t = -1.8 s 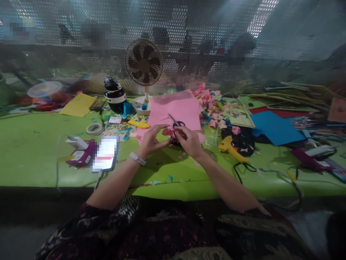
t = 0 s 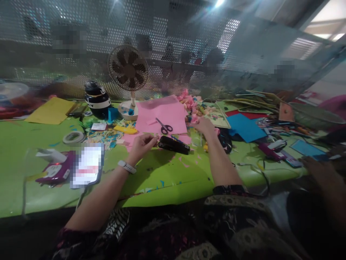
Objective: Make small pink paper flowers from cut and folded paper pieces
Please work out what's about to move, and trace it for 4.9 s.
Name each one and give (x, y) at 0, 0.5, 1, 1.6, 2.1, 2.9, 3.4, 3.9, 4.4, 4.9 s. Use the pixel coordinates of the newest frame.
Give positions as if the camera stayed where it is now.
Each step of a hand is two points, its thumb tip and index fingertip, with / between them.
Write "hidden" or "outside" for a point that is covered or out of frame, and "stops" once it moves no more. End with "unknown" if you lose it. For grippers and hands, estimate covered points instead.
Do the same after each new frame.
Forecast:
folded pink paper piece: hidden hidden (130, 140) (129, 138) (133, 131) (156, 136) (155, 137) (156, 137) (158, 138) (163, 138)
left hand: (159, 138)/(156, 143) (163, 143)/(156, 152) (172, 153)/(163, 160) (170, 151)/(161, 158) (169, 147)/(162, 156) (161, 138)/(159, 130) stops
right hand: (193, 121)/(196, 122) (173, 126)/(175, 128) (137, 144)/(136, 141) (128, 139)/(139, 141) (141, 129)/(137, 132) (165, 140)/(163, 140) (167, 137)/(167, 140) (166, 138)/(167, 140) stops

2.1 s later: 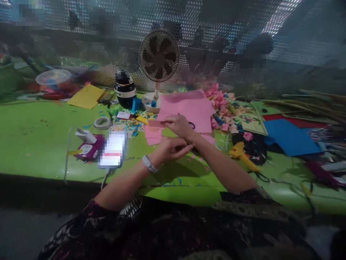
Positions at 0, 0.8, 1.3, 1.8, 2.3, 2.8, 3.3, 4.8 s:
folded pink paper piece: (156, 123) (180, 132) (179, 133) (180, 133) (182, 135) (188, 136) stops
left hand: (194, 147)/(184, 155) (186, 136)/(184, 127) (186, 134)/(184, 125) (186, 135)/(184, 125) (187, 135)/(184, 126) (187, 136)/(182, 125) (184, 132)/(178, 123) (181, 132)/(178, 124)
right hand: (164, 123)/(160, 125) (189, 138)/(187, 138) (192, 136)/(191, 138) (191, 136)/(191, 139) (192, 135)/(193, 139) (193, 137)/(194, 139) (193, 140)/(193, 144) (194, 142)/(196, 145)

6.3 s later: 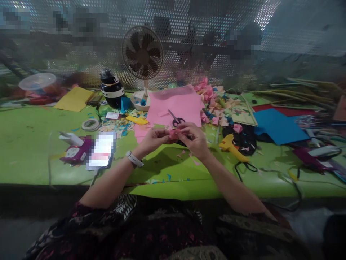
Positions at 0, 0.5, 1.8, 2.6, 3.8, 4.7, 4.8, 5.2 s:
folded pink paper piece: (174, 134) (175, 133) (176, 138) (174, 135) (171, 157) (171, 154) stops
folded pink paper piece: hidden hidden hidden hidden (198, 135) (197, 126) (180, 133) (174, 132)
left hand: (175, 137)/(175, 137) (176, 137)/(177, 135) (179, 143)/(176, 145) (176, 141)/(170, 144) (175, 155)/(164, 155) (176, 132)/(173, 135) (176, 132)/(176, 135) (172, 133)/(170, 135)
right hand: (177, 134)/(177, 134) (177, 134)/(178, 133) (177, 134)/(180, 137) (176, 137)/(181, 142) (198, 131)/(201, 128) (196, 121)/(197, 122) (185, 127)/(185, 123) (180, 139)/(174, 135)

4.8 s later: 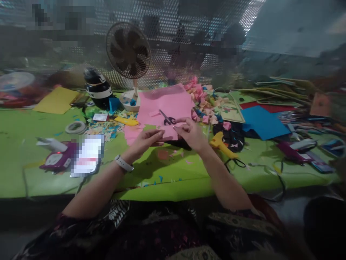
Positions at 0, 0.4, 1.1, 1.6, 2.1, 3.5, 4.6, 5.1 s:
folded pink paper piece: (170, 133) (164, 132) (163, 132) (162, 134) (163, 134) (164, 136) (161, 133) (161, 133)
left hand: (165, 133)/(166, 135) (161, 133)/(159, 136) (162, 133)/(161, 135) (165, 138)/(167, 136) (165, 136)/(167, 137) (164, 137)/(164, 140) (160, 131)/(157, 136) (162, 134)/(161, 136)
right hand: (174, 127)/(175, 123) (169, 139)/(164, 136) (167, 138)/(164, 138) (168, 133)/(169, 133) (166, 133)/(169, 134) (164, 136)/(169, 142) (162, 142)/(163, 143) (165, 141)/(161, 141)

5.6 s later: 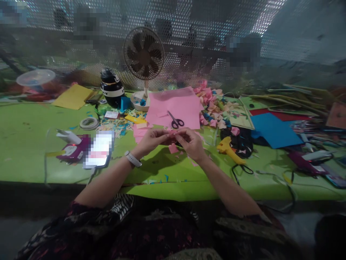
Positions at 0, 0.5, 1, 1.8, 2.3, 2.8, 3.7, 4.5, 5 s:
folded pink paper piece: (172, 134) (172, 134) (173, 134) (174, 138) (172, 133) (164, 129) stops
black-handled scissors: (175, 120) (175, 120) (175, 120) (175, 120) (175, 120) (174, 121) (183, 112) (175, 133) (175, 134)
left hand: (173, 135)/(174, 136) (174, 137)/(175, 136) (173, 137)/(174, 137) (175, 141)/(173, 145) (174, 135)/(171, 137) (168, 126)/(164, 129) (166, 127)/(165, 129) (167, 125)/(164, 128) (169, 126)/(165, 132)
right hand: (175, 135)/(175, 135) (174, 135)/(175, 136) (175, 134)/(179, 135) (174, 135)/(180, 142) (173, 135)/(177, 141) (179, 124)/(182, 126) (181, 118)/(182, 118) (174, 146)/(180, 141) (173, 146)/(178, 142)

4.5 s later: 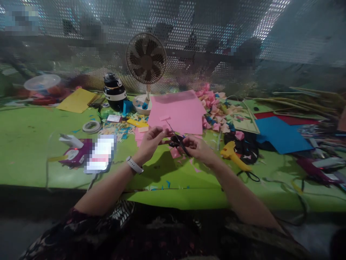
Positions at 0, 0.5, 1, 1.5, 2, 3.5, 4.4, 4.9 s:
black-handled scissors: (177, 138) (176, 139) (177, 140) (176, 140) (176, 139) (177, 140) (192, 129) (199, 129)
left hand: (169, 130)/(166, 133) (171, 131)/(167, 137) (170, 130)/(167, 136) (171, 131)/(167, 136) (170, 130)/(167, 135) (169, 130)/(166, 133) (163, 126)/(163, 131) (161, 129)/(165, 129)
right hand: (176, 152)/(182, 146) (174, 152)/(180, 147) (174, 151)/(180, 147) (175, 152)/(181, 148) (175, 150)/(181, 148) (175, 151)/(182, 149) (189, 134)/(194, 136) (199, 133)/(202, 135)

